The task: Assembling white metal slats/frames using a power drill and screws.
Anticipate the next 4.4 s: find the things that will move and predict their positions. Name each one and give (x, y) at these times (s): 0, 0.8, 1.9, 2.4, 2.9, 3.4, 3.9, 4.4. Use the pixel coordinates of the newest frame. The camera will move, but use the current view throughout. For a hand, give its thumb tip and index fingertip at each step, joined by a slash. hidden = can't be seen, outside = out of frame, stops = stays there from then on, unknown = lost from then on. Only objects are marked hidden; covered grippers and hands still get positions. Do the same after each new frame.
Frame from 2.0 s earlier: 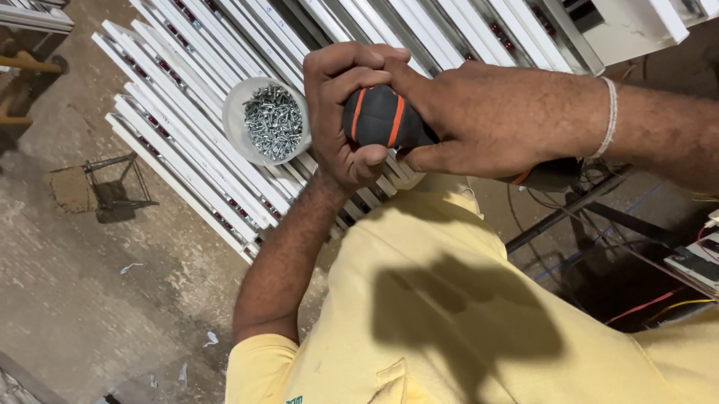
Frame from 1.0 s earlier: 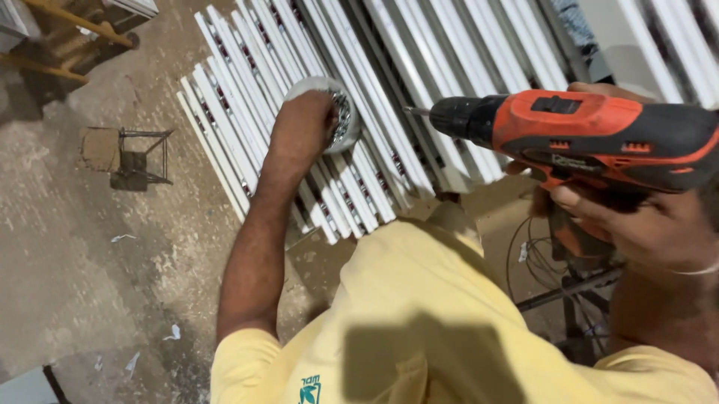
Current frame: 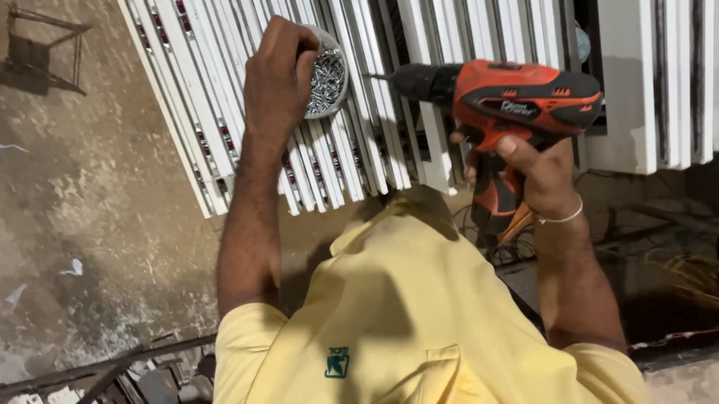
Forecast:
orange and black cordless drill: (511, 112) (504, 123) (521, 169) (537, 217) (532, 213) (477, 179) (471, 184) (472, 198)
small silver screw: hidden hidden (337, 91) (379, 127) hidden hidden hidden hidden
left hand: (308, 56)/(308, 55) (308, 52)/(306, 52) (335, 97)/(326, 77) (367, 121)/(364, 105) (413, 175)/(423, 164) (413, 170)/(422, 157) (430, 170)/(436, 149) (500, 231)/(507, 175)
right hand: (492, 148)/(476, 113) (495, 151)/(477, 114) (505, 202)/(491, 151) (528, 242)/(522, 182) (524, 252)/(507, 185) (476, 224)/(489, 144) (472, 228)/(481, 149) (465, 229)/(481, 181)

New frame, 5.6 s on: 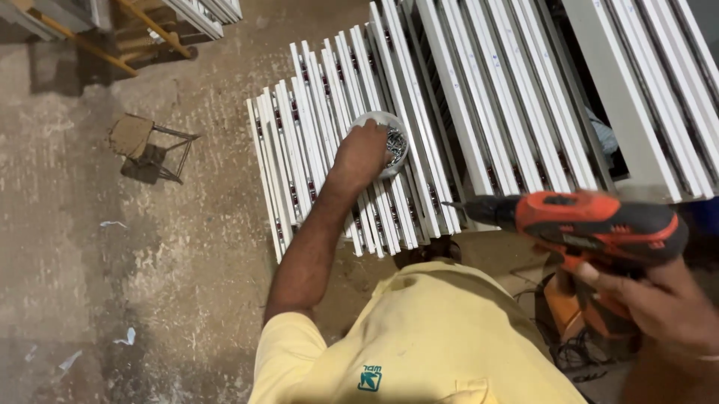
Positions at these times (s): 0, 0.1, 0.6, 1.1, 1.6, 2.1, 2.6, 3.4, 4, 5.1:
orange and black cordless drill: (586, 238) (593, 247) (608, 246) (541, 208) (528, 208) (554, 167) (475, 140) (450, 134) (449, 135) (450, 158)
small silver screw: hidden hidden hidden (395, 191) (378, 203) (399, 196) hidden hidden hidden hidden
left hand: (391, 151)/(377, 132) (389, 156)/(376, 136) (375, 145)/(369, 137) (382, 187)/(384, 185) (364, 206)/(363, 203) (403, 199)/(402, 190) (414, 188)/(414, 175) (400, 183)/(403, 173) (401, 184)/(404, 166) (463, 159)/(450, 130)
right hand: (583, 274)/(566, 221) (588, 282)/(576, 238) (603, 274)/(594, 239) (540, 235)/(526, 181) (529, 235)/(499, 189) (574, 202)/(527, 138) (489, 178)/(465, 155) (475, 167)/(457, 138) (460, 172)/(442, 143) (468, 185)/(482, 181)

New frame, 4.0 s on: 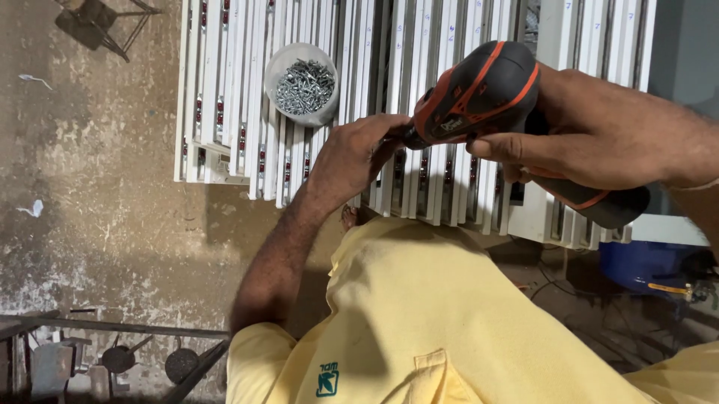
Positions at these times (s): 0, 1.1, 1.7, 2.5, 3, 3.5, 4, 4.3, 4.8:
orange and black cordless drill: (483, 103) (479, 131) (488, 126) (589, 71) (581, 71) (580, 71) (592, 74) (598, 78) (621, 92)
left hand: (402, 143)/(411, 123) (506, 139)/(505, 96) (373, 99)/(376, 53) (335, 105)/(333, 87) (346, 117)/(341, 80) (351, 83)/(349, 77) (354, 89)/(348, 80) (350, 83)/(341, 77) (417, 79)/(412, 76)
right hand: (482, 151)/(468, 110) (482, 169)/(496, 168) (496, 174)/(464, 133) (579, 85)/(566, 58) (568, 97)/(558, 52) (572, 97)/(560, 56) (583, 103)/(568, 59) (587, 101)/(575, 51) (622, 115)/(584, 76)

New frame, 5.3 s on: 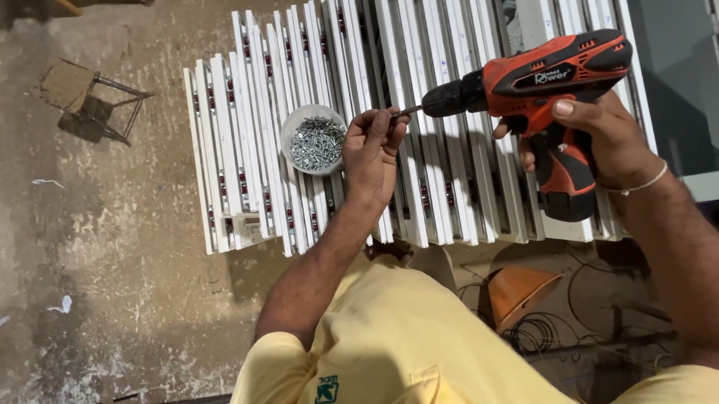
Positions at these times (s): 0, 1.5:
orange and black cordless drill: (550, 90) (476, 135)
left hand: (383, 116)/(381, 113) (398, 200)/(395, 184)
right hand: (551, 113)/(517, 86) (488, 173)/(443, 146)

